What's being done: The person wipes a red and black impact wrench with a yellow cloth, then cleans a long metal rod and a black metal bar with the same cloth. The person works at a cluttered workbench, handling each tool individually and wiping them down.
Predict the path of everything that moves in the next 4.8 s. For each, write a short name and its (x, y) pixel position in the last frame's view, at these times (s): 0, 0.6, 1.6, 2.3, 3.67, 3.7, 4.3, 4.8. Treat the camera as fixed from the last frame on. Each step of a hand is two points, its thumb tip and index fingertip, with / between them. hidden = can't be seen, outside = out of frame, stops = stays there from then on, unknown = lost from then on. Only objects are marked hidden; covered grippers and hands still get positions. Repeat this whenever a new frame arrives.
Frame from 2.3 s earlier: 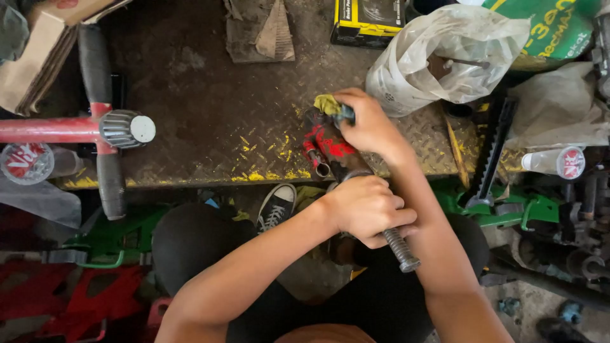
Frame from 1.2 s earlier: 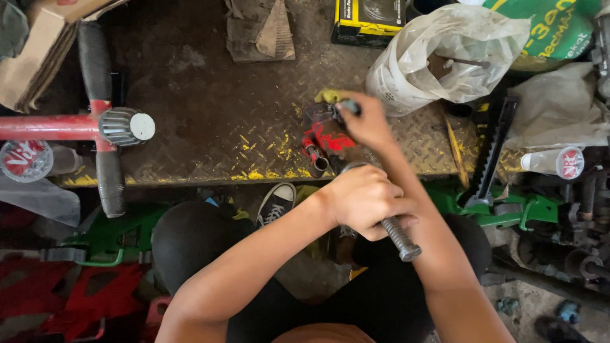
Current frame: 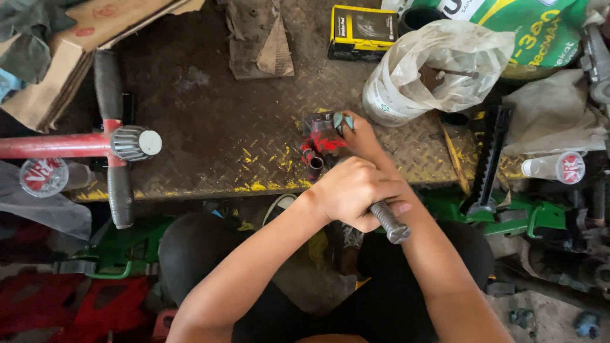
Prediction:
red and black bottle jack with threaded metal rod: (345, 164) (345, 164) (345, 168) (336, 164) (339, 159) stops
yellow and blue cloth: (343, 121) (347, 132) (314, 113) (322, 103) (314, 91) (312, 92) (322, 117) (309, 98)
left hand: (401, 211)/(393, 199) (401, 208)/(392, 198) (399, 221)/(390, 207) (394, 210)/(380, 199) (399, 215)/(384, 203) (399, 215)/(384, 203) (400, 200)/(386, 190) (400, 202)/(381, 192)
right hand: (343, 124)/(337, 117) (357, 146)/(348, 130) (314, 119)/(320, 111) (335, 106)/(323, 85) (306, 84)/(303, 73) (302, 87)/(299, 76) (333, 114)/(318, 113) (317, 93)/(306, 92)

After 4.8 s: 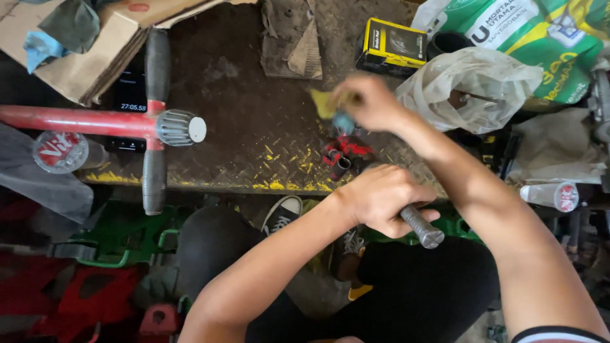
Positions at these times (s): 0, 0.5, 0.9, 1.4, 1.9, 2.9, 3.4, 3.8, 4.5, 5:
red and black bottle jack with threaded metal rod: (367, 170) (369, 170) (372, 172) (382, 168) (389, 159) (392, 162) (399, 150) (400, 155) (383, 159) (381, 159)
yellow and blue cloth: (335, 108) (331, 118) (395, 136) (355, 136) (327, 181) (421, 163) (440, 174) (424, 152) (411, 164) (465, 190)
left hand: (428, 220)/(409, 208) (433, 222)/(414, 210) (429, 222)/(418, 210) (419, 208)/(428, 192) (438, 184)/(428, 177) (398, 185)/(426, 122) (415, 177)/(438, 135) (409, 180)/(426, 104) (370, 176)/(399, 96) (382, 173)/(397, 139)
right hand: (343, 104)/(333, 101) (338, 130)/(329, 116) (397, 140)/(393, 126) (399, 164)/(370, 137) (400, 169)/(378, 167) (426, 204)/(406, 165) (436, 207)/(439, 161) (419, 176)/(441, 145) (438, 175)/(439, 167) (609, 181)/(537, 183)

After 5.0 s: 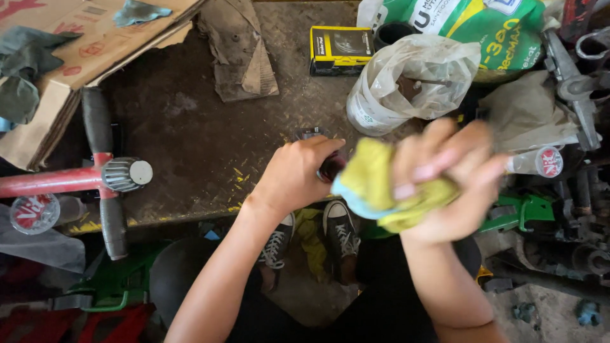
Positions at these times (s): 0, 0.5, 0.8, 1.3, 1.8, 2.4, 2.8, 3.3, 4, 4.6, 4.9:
red and black bottle jack with threaded metal rod: (331, 164) (330, 166) (327, 169) (323, 166) (327, 174) stops
yellow and blue cloth: (381, 186) (370, 225) (332, 182) (321, 186) (330, 220) (341, 221) (329, 198) (342, 148) (320, 161) (356, 140) (336, 160)
left hand: (335, 178)/(341, 143) (336, 182)/(341, 155) (332, 177)/(339, 149) (330, 170)/(327, 147) (329, 193)/(338, 160) (332, 194)/(336, 141) (307, 155)/(320, 111) (382, 200)/(385, 189) (374, 186)/(379, 177) (376, 190)/(378, 185) (379, 196)/(380, 189)
right hand: (498, 156)/(444, 168) (374, 167)/(376, 215) (380, 173)/(352, 171) (352, 156)/(327, 179) (348, 184)/(331, 213) (368, 191)/(335, 214) (348, 166)/(333, 186) (366, 125)/(349, 138) (363, 163)/(333, 160) (374, 124)/(379, 119) (360, 168)/(332, 164)

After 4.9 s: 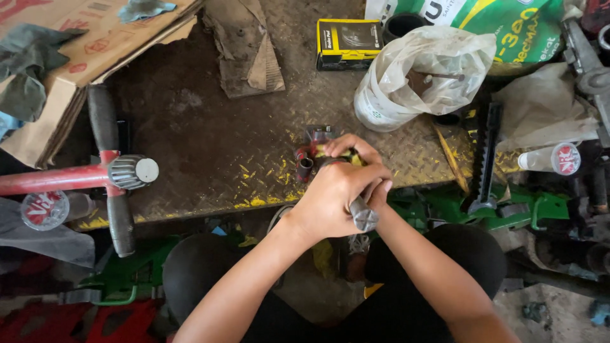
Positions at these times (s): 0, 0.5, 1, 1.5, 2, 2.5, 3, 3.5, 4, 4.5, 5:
red and black bottle jack with threaded metal rod: (335, 169) (334, 171) (332, 177) (310, 150) (287, 148) (271, 134) (258, 132) (245, 123) (243, 124) (254, 126) (253, 122)
yellow and blue cloth: (341, 153) (338, 145) (333, 160) (328, 140) (324, 126) (316, 133) (322, 139) (308, 140) (293, 157) (296, 156) (315, 123)
left hand: (385, 191)/(386, 184) (384, 195)/(389, 185) (381, 209)/(385, 198) (337, 149)/(335, 146) (265, 113)/(279, 134) (232, 87)/(250, 116) (199, 82)/(225, 104) (174, 85)/(203, 103) (180, 86)/(205, 102) (195, 89)/(218, 109) (190, 97)/(217, 105)
right hand: (366, 162)/(337, 157) (342, 122)/(329, 127) (343, 160)/(328, 155) (334, 135)/(340, 131) (335, 125)/(337, 113) (332, 143)/(315, 124) (335, 156)/(328, 133) (311, 153)/(315, 134) (294, 167)/(295, 169) (294, 159)/(298, 146) (312, 142)/(318, 125)

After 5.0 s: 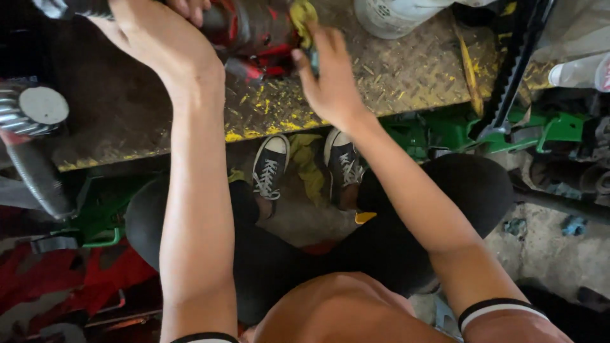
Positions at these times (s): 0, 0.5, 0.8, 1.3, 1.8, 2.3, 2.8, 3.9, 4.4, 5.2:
red and black bottle jack with threaded metal rod: (214, 24) (216, 26) (226, 45) (229, 44) (249, 54) (239, 55) (238, 53) (289, 87) (229, 47) (203, 40)
yellow and blue cloth: (305, 30) (316, 33) (322, 25) (328, 49) (337, 44) (343, 49) (337, 44) hidden (338, 47) (286, 54)
left hand: outside outside outside/(181, 22) outside/(197, 22) outside/(234, 7) outside/(234, 29) outside/(247, 34) (364, 90)/(360, 99) outside/(236, 22) outside/(188, 6)
right hand: (302, 58)/(309, 33) (322, 50)/(314, 26) (329, 41)/(325, 20) (320, 29)/(327, 33) (321, 38)/(332, 17) (332, 34)/(333, 31) (329, 52)/(322, 36) (334, 57)/(340, 53) (350, 34)/(345, 11) (281, 59)/(291, 47)

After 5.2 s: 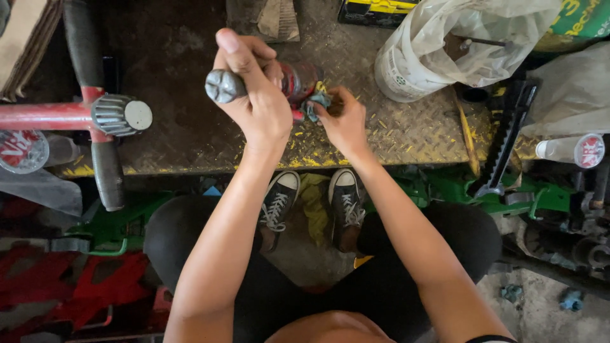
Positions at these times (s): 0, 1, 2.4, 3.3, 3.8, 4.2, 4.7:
red and black bottle jack with threaded metal rod: (272, 86) (278, 84) (305, 115) (356, 180) (368, 191) (370, 190) (368, 181)
yellow and blue cloth: (317, 101) (325, 89) (361, 75) (348, 102) (390, 108) (387, 112) (390, 114)
left hand: (230, 45)/(263, 61) (256, 36)/(284, 68) (321, 127)/(314, 128) (376, 273)/(386, 245) (394, 287)/(385, 263) (385, 287)/(388, 263) (393, 268)/(380, 249)
right hand: (312, 104)/(323, 96) (314, 100)/(326, 85) (356, 83)/(367, 69) (338, 115)/(348, 96) (375, 123)/(393, 104) (381, 119)/(389, 104) (383, 125)/(384, 111)

